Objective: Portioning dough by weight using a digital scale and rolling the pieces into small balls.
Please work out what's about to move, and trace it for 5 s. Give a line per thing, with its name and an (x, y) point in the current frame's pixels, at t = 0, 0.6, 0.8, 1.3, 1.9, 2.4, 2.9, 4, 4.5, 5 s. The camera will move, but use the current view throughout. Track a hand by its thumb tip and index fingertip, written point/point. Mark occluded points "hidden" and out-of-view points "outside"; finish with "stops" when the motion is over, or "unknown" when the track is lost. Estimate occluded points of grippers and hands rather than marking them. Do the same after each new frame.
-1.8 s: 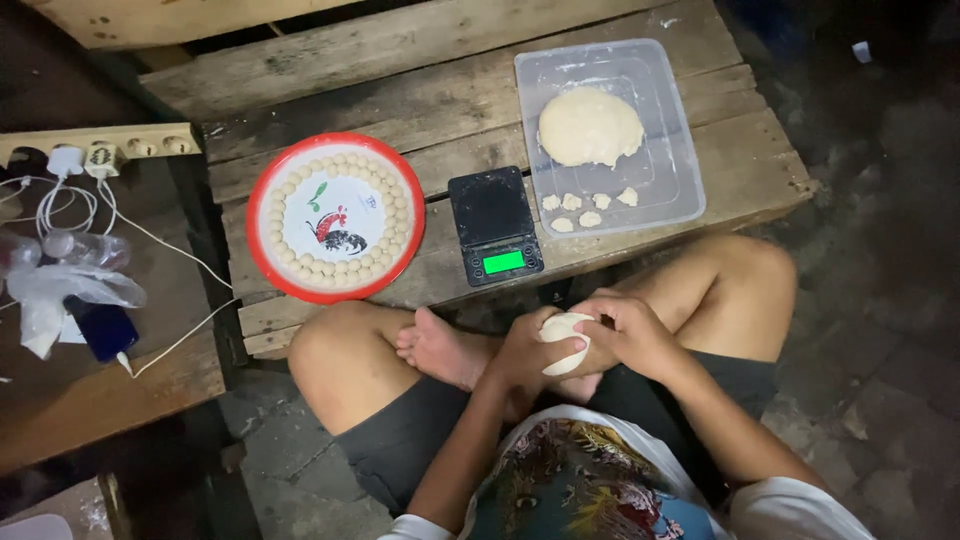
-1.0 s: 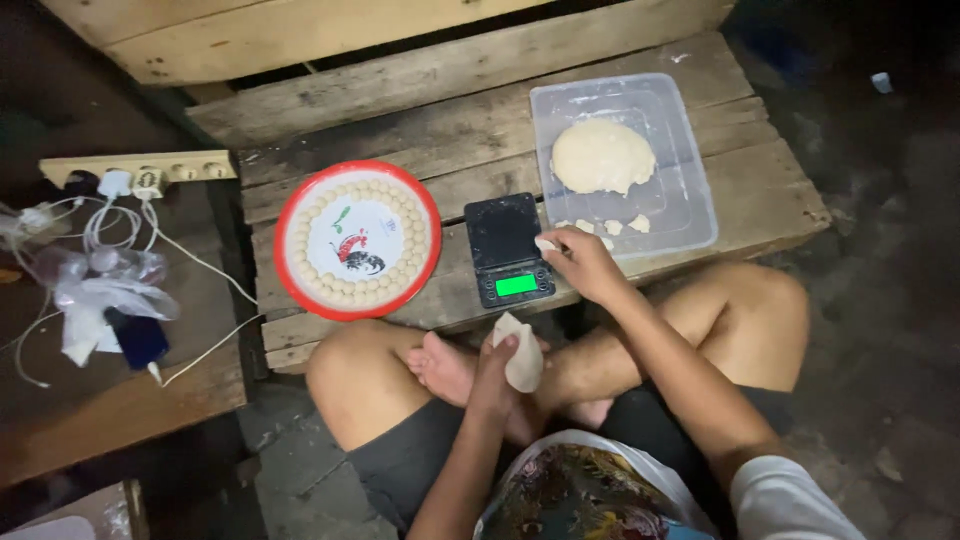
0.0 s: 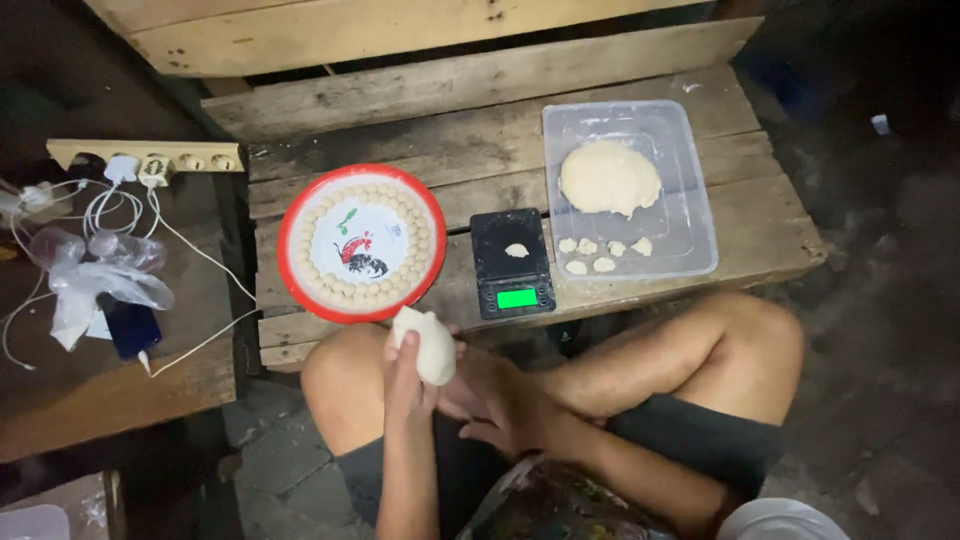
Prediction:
hand-sized dough lump: (427, 345) (504, 381) (507, 378) (503, 363) (484, 336) (529, 342) (540, 349) stops
small dough piece: (516, 251) (516, 251) (516, 251) (516, 251) (504, 237) (505, 237) (505, 237) (512, 234) (624, 245) (618, 248)
left hand: (416, 336)/(419, 309) (525, 363)/(515, 358) (531, 362)/(517, 355) (519, 349)/(508, 344) (493, 324)/(479, 316) (501, 316)/(523, 311) (537, 323)/(541, 328) stops
right hand: (467, 432)/(446, 359) (519, 353)/(507, 349) (531, 355)/(522, 359) (569, 351)/(565, 340) (509, 236)/(516, 236) (554, 275)/(552, 278) (560, 347)/(555, 338) (516, 242)/(522, 236) (628, 253)/(630, 245) (622, 259)/(623, 241)

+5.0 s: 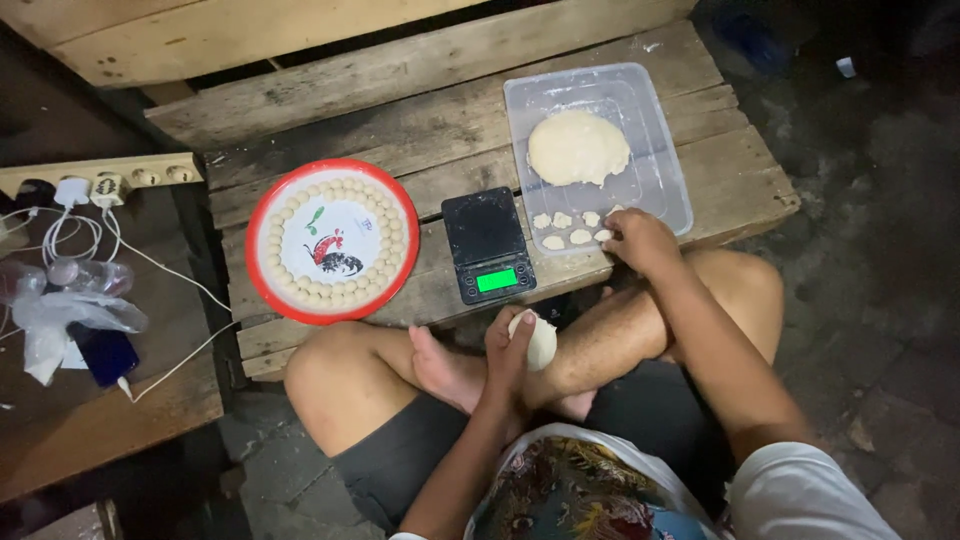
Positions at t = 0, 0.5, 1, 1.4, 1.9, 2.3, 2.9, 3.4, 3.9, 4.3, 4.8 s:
hand-sized dough lump: (535, 339) (534, 339) (537, 339) (542, 338) (544, 341) (546, 338) (550, 341) (558, 345) (557, 346) (549, 340) (542, 339)
small dough piece: hidden hidden hidden hidden hidden hidden (522, 225) (495, 234) stops
left hand: (529, 314)/(534, 320) (510, 311)/(531, 306) (559, 332)/(543, 317) (563, 329)/(544, 319) (562, 331)/(546, 324) (541, 308)/(538, 322) (562, 320)/(551, 326) (573, 330)/(559, 329) (573, 332)/(558, 329) (561, 324)/(552, 326) (548, 318)/(547, 322)
right hand: (608, 246)/(608, 229) (569, 277)/(563, 269) (555, 348)/(554, 335) (564, 340)/(561, 327) (561, 346)/(558, 335) (570, 338)/(566, 328) (521, 237)/(524, 217) (493, 236)/(491, 224) (494, 233)/(495, 225) (525, 229)/(521, 229) (559, 343)/(556, 333)

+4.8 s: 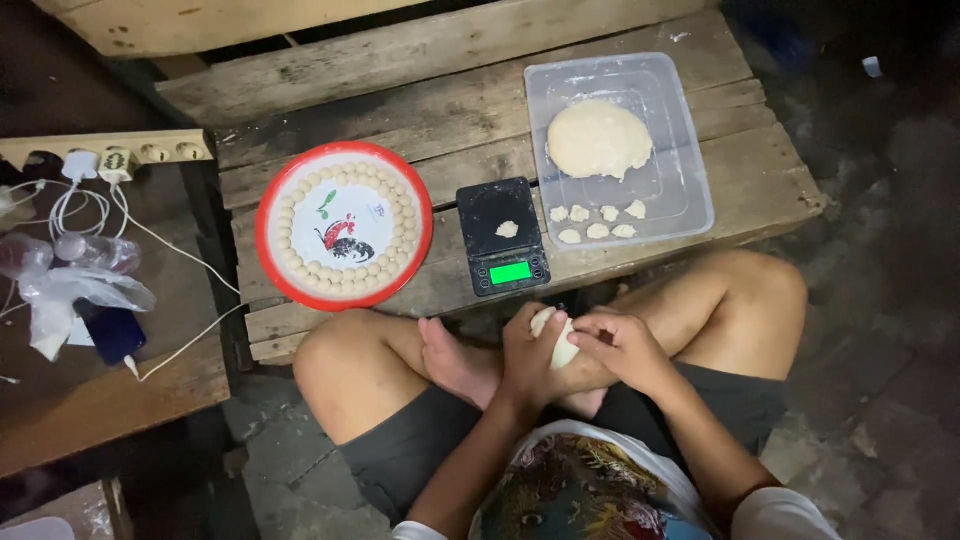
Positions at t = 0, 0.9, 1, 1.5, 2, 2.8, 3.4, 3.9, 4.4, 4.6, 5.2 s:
hand-sized dough lump: (557, 337) (557, 337) (555, 330) (573, 343) (564, 340) (561, 337) (575, 347) stops
small dough piece: (507, 229) (507, 229) (507, 229) (508, 230) (507, 230) (507, 230) (509, 232) (510, 233) (506, 235) (570, 216) (652, 226)
left hand: (564, 316)/(562, 321) (559, 309)/(559, 317) (555, 302)/(554, 313) (588, 329)/(572, 327) (569, 320)/(566, 321) (564, 315)/(562, 317) (589, 332)/(577, 333) (586, 330)/(575, 330) (590, 331)/(578, 329) (590, 333)/(576, 328) (594, 354)/(578, 327)
right hand: (574, 342)/(571, 332) (588, 353)/(587, 349) (611, 318)/(608, 314) (515, 225)/(521, 226) (590, 257)/(588, 255) (587, 325)/(579, 316) (519, 224)/(519, 215) (528, 227)/(531, 225) (506, 241)/(512, 234) (572, 223)/(573, 221) (659, 221)/(659, 221)

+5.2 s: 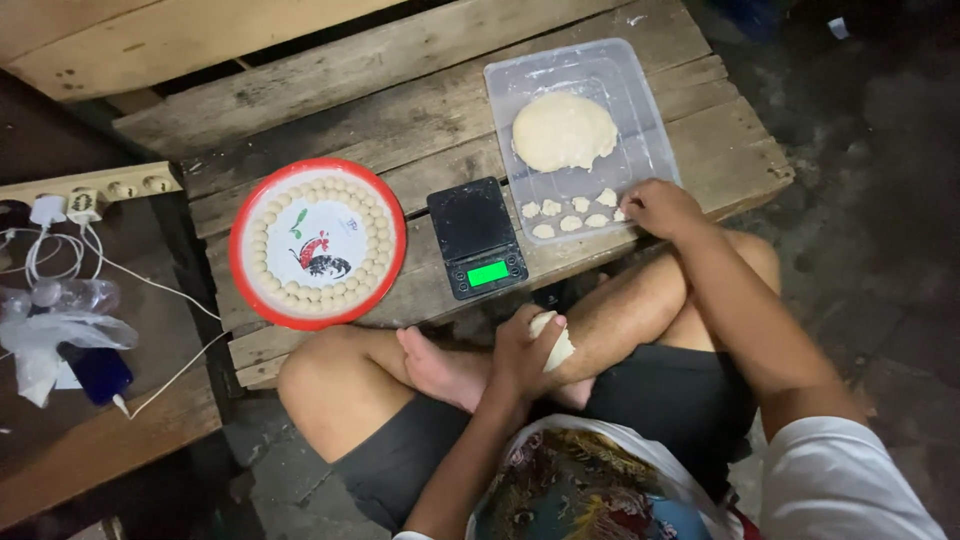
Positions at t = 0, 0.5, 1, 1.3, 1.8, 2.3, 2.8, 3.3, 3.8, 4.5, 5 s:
hand-sized dough lump: (552, 341) (545, 341) (555, 356) (559, 351) (561, 342) (542, 345) (536, 345) (538, 346) (545, 346) (546, 344) (521, 326)
small dough piece: hidden hidden hidden hidden hidden (518, 227) (479, 234) stops
left hand: (571, 349)/(554, 322) (524, 313)/(534, 296) (545, 329)/(549, 309) (570, 335)/(564, 339) (565, 327)/(564, 321) (543, 317)/(545, 322) (541, 319)/(544, 326) (542, 321)/(545, 324) (548, 319)/(547, 330) (564, 339)/(549, 328) (504, 300)/(528, 302)
right hand: (627, 209)/(627, 209) (608, 228)/(607, 224) (542, 340)/(544, 325) (567, 326)/(558, 320) (581, 314)/(576, 312) (515, 233)/(511, 224) (480, 214)/(477, 208) (559, 317)/(551, 305) (556, 334)/(554, 327) (520, 233)/(518, 242) (533, 296)/(525, 303)

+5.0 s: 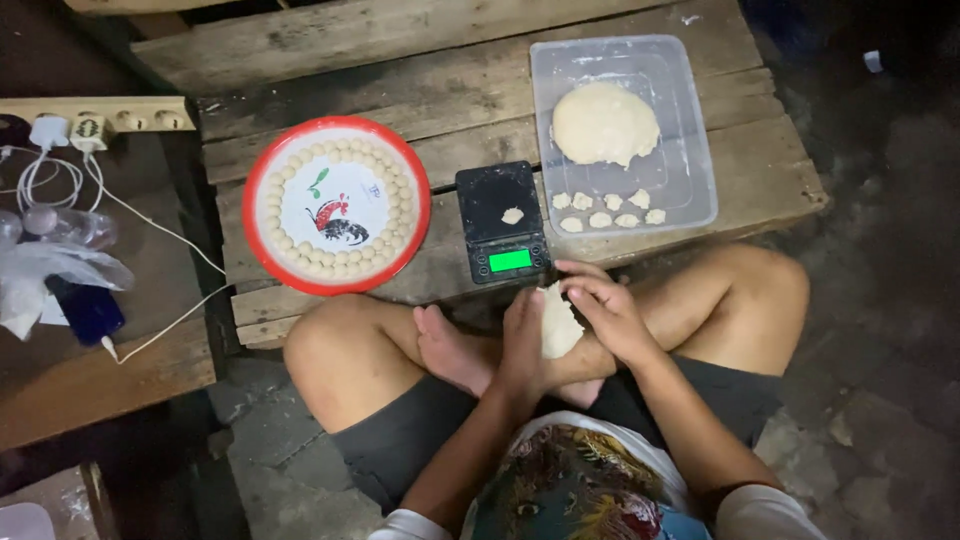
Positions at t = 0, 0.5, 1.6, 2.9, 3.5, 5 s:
hand-sized dough lump: (558, 321) (570, 337) (573, 342) (565, 339) (565, 329) (555, 343)
left hand: (545, 292)/(567, 297) (579, 313)/(574, 322) (583, 320)/(582, 325) (564, 314)/(556, 286) (555, 314)/(567, 303) (537, 301)/(563, 321)
right hand: (571, 292)/(559, 297) (572, 307)/(574, 303) (585, 323)/(580, 319) (604, 258)/(602, 259) (576, 341)/(586, 303) (514, 235)/(517, 222)

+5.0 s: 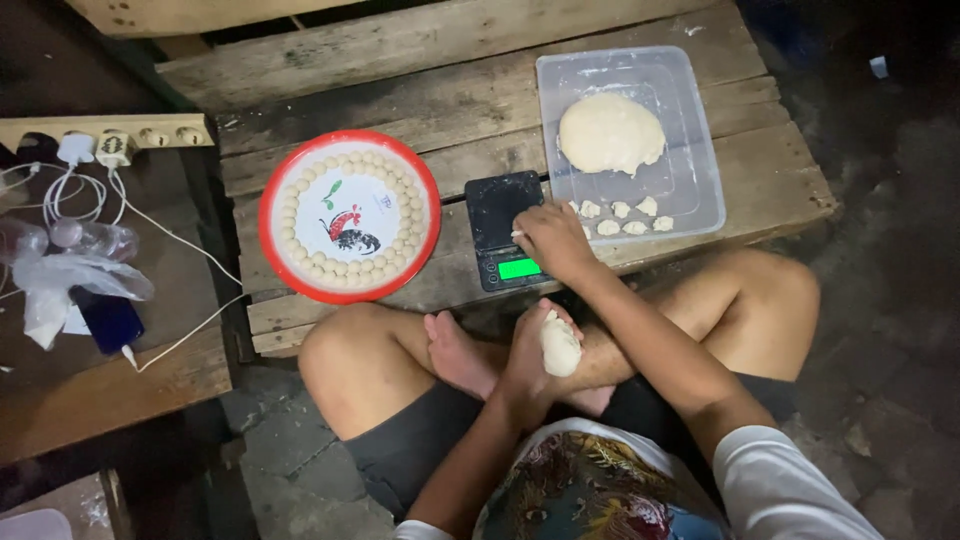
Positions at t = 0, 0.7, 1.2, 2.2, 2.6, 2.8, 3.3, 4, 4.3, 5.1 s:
small dough piece: (518, 234) (521, 204) stops
right hand: (517, 238)/(520, 225) (515, 212)/(516, 205) (541, 196)/(537, 189) (584, 355)/(593, 352) (588, 352)/(594, 354) (586, 351)/(589, 344) (586, 353)/(588, 354) (552, 205)/(550, 213) (517, 200)/(531, 198) (561, 269)/(565, 264)

